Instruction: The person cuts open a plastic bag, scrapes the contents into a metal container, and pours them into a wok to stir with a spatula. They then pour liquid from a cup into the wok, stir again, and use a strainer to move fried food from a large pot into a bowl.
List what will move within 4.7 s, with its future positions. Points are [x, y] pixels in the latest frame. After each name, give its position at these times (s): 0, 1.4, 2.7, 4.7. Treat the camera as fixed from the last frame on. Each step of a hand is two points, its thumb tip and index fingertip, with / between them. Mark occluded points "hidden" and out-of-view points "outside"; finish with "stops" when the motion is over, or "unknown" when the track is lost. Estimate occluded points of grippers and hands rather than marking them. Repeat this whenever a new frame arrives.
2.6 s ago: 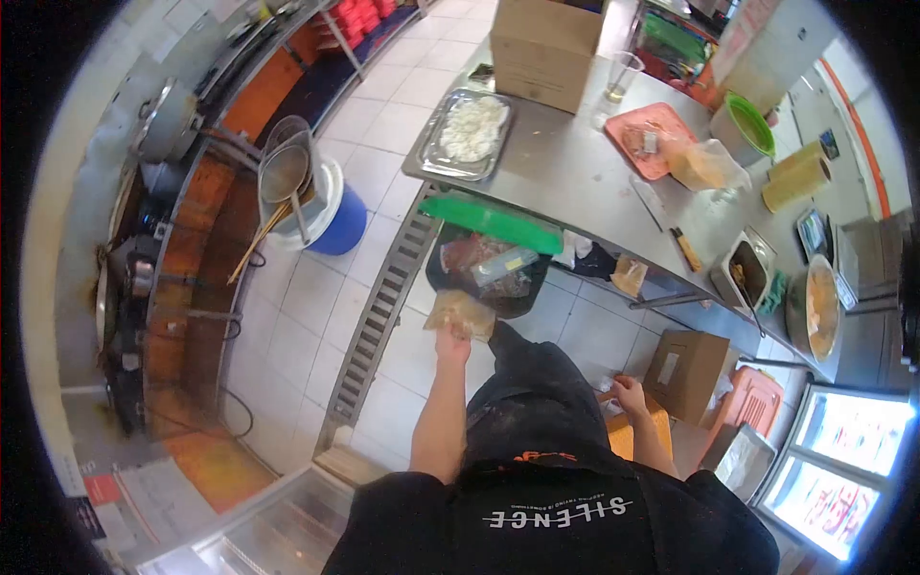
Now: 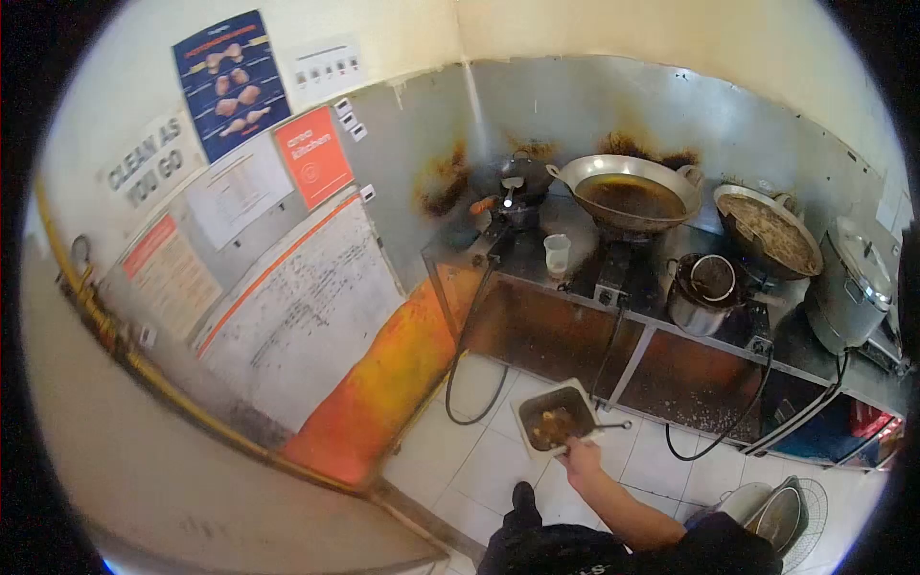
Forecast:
long metal spatula: [506, 206] [506, 206] [512, 161] hidden

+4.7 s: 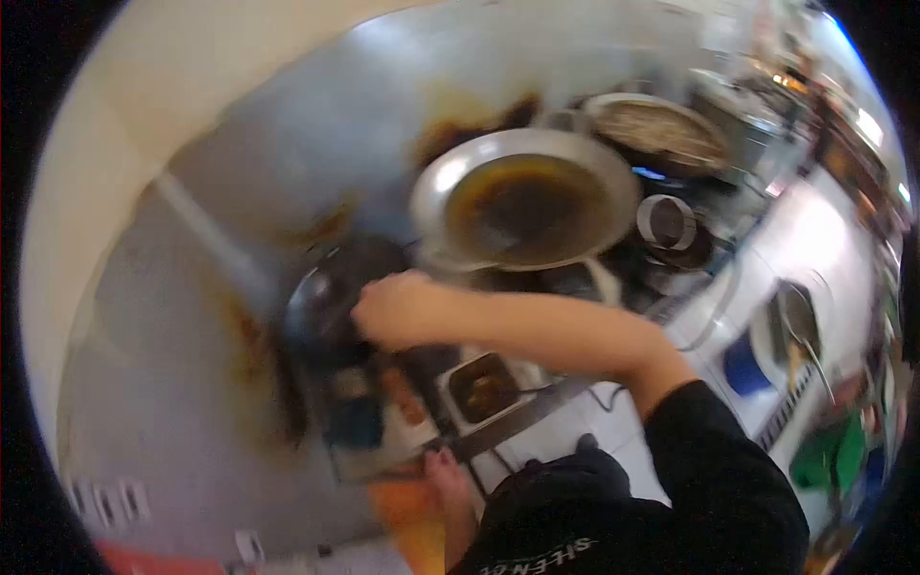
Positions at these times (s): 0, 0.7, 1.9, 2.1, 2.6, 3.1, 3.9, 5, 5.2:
long metal spatula: hidden hidden [386, 310] [364, 303] [380, 316] [394, 328] stops
clear plastic measuring cup: [521, 336] [521, 336] [521, 336] [521, 336] [521, 336] [521, 336] [520, 337] [294, 289] [291, 271]
left hand: [436, 452]/[440, 452] [387, 437]/[397, 432] [390, 464]/[400, 461] [381, 422]/[402, 417] [401, 377]/[411, 393] [375, 395]/[390, 390] [400, 479]/[410, 476] [476, 562]/[479, 559] [475, 564]/[480, 562]
right hand: [391, 338]/[386, 327] [388, 301]/[380, 299] [405, 291]/[407, 289] [377, 310]/[382, 307] [377, 315]/[382, 310] [418, 355]/[418, 350] [527, 360]/[539, 360] [300, 297]/[309, 292] [295, 281]/[302, 275]

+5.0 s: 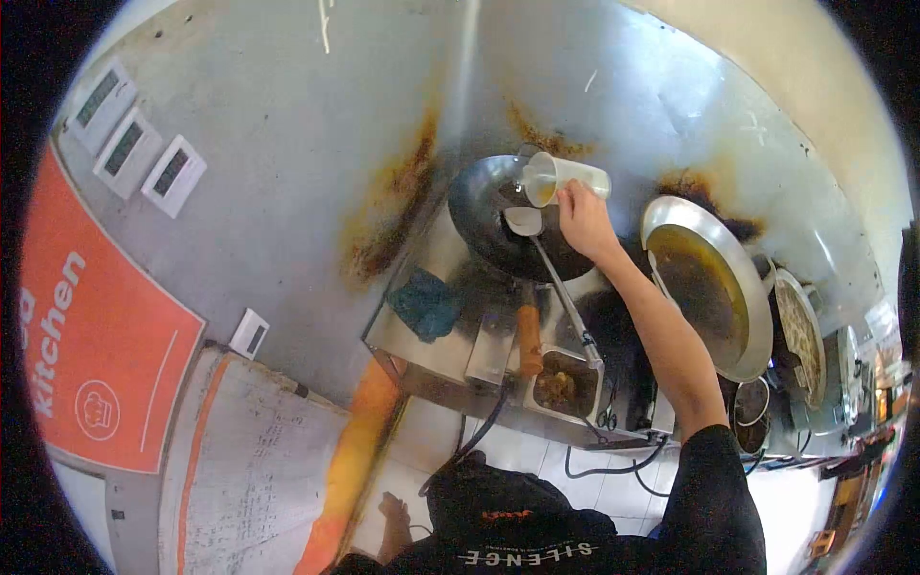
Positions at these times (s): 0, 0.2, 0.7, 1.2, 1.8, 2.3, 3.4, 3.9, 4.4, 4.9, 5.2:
long metal spatula: [556, 282] [556, 282] [556, 282] [556, 282] [556, 282] [556, 282] [573, 235] [579, 259] [602, 225] [597, 236] [601, 244]
black wok with wooden handle: [519, 220] [519, 220] [519, 220] [519, 220] [519, 220] [544, 221] [539, 217] [542, 215] [545, 210] [545, 217] [541, 221]
clear plastic measuring cup: [563, 180] [567, 163] [584, 177] [720, 352] [658, 391] hidden [655, 384] stops
left hand: [388, 494]/[390, 494] [387, 496]/[391, 498] [388, 501]/[393, 501] [423, 426]/[426, 430] [461, 409]/[463, 406] [538, 326]/[549, 336] [583, 330]/[580, 338] [534, 326]/[531, 332] [482, 302]/[478, 312] [558, 316]/[558, 325] [596, 316]/[590, 327]
right hand: [561, 191]/[568, 194] [561, 173]/[567, 175] [614, 168]/[612, 172] [731, 398]/[717, 393] [659, 413]/[651, 417] [643, 350]/[651, 346] [606, 268]/[607, 263] [638, 288]/[635, 286] [656, 223]/[656, 224] [643, 242]/[647, 241] [645, 262]/[647, 261]

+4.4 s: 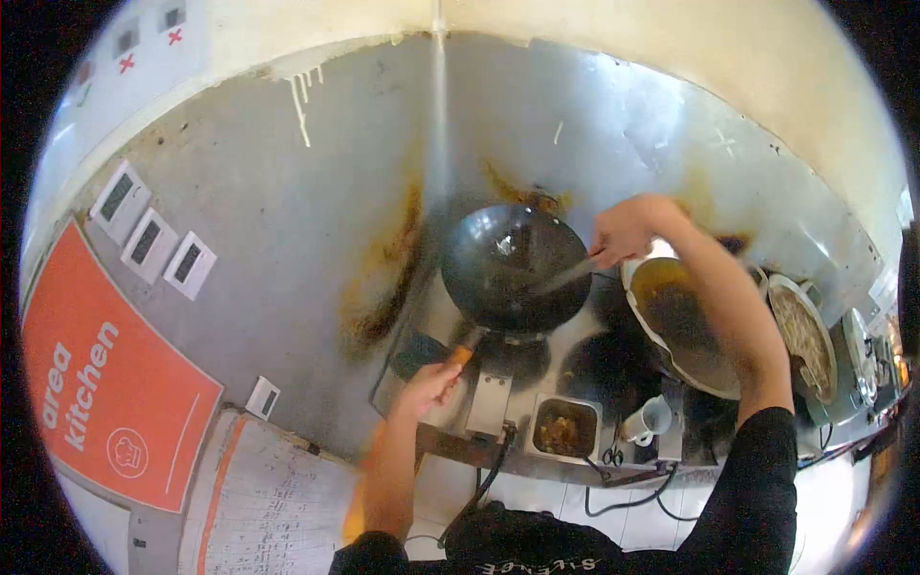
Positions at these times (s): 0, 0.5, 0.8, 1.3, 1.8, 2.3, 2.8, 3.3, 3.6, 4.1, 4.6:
long metal spatula: [563, 277] [561, 288] [564, 295] [548, 267] [542, 271] [535, 276] [542, 327] [553, 341] stops
black wok with wooden handle: [515, 267] [514, 276] [510, 280] [503, 280] [507, 270] [528, 269] [525, 273] [537, 289] stops
round mesh strainer: [762, 410] [762, 410] [762, 410] [762, 410] [762, 410] [762, 410] [762, 410] [762, 410] [762, 410] [767, 411] [786, 406]
left hand: [458, 365]/[456, 374] [530, 370]/[530, 379] [566, 366]/[562, 377] [521, 364]/[507, 372] [500, 369]/[481, 375] [511, 373]/[501, 380] [518, 364]/[525, 372] [460, 456]/[477, 459] [447, 534]/[456, 540] outside/[522, 574] [556, 570]/[555, 570]
right hand: [606, 270]/[609, 270] [597, 291]/[602, 288] [599, 310]/[603, 308] [599, 281]/[597, 276] [607, 308]/[610, 306] [552, 332]/[549, 317] [568, 372]/[571, 360] [665, 476]/[666, 439] [748, 511]/[747, 518] [791, 445]/[791, 455] [794, 467]/[791, 475]

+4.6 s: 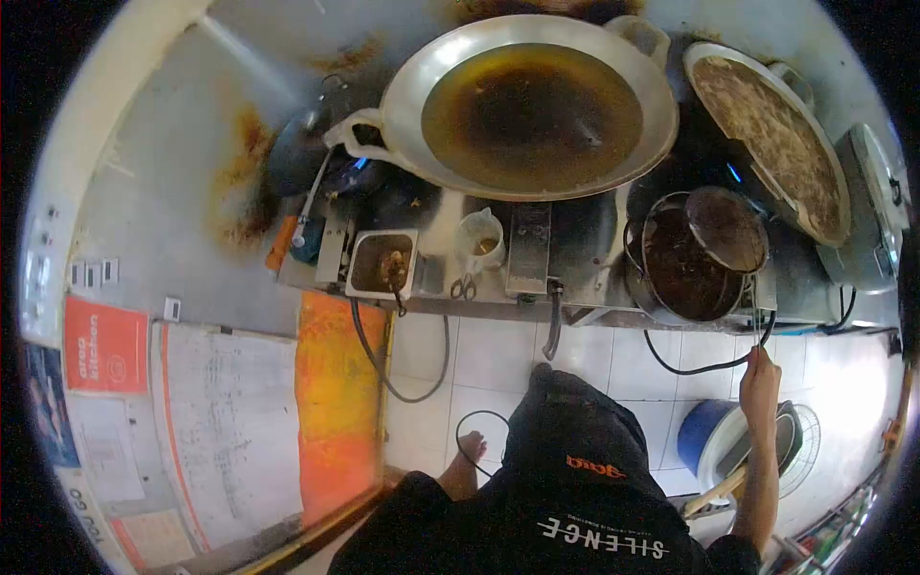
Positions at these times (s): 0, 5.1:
round mesh strainer: [726, 230] [781, 90]
left hand: [476, 427]/[478, 427] [566, 435]/[572, 436]
right hand: [755, 350]/[753, 361] [837, 126]/[832, 122]

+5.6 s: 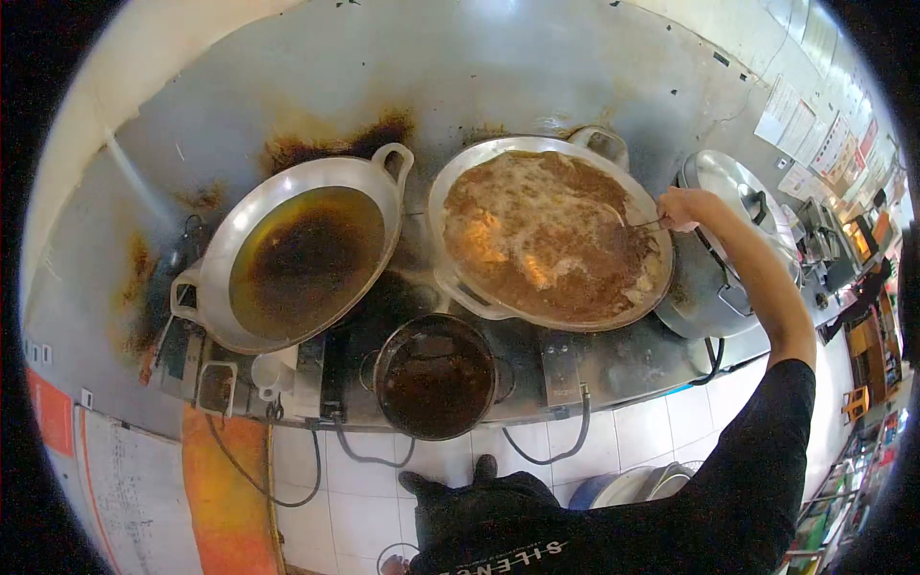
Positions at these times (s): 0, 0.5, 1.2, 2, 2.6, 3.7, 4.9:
long metal spatula: [161, 341] [161, 341] [161, 341] [161, 341] [150, 313] [123, 312] [134, 301]
black wok with wooden handle: [172, 276] [172, 276] [172, 276] [172, 276] [181, 284] [191, 275] [182, 283]
round mesh strainer: [597, 227] [618, 170] [571, 191] [386, 384] [339, 383] [339, 383] hidden
left hand: [389, 540]/[395, 541] [368, 543]/[373, 545] outside/[332, 574] [250, 509]/[253, 506] [142, 358]/[152, 359] [146, 357]/[153, 361] [159, 359]/[162, 365]
right hand: [669, 223]/[672, 224] [711, 208]/[713, 206] [612, 335]/[606, 335] [385, 464]/[409, 445] [160, 343]/[165, 326] [119, 307]/[125, 302] [144, 323]/[150, 313]

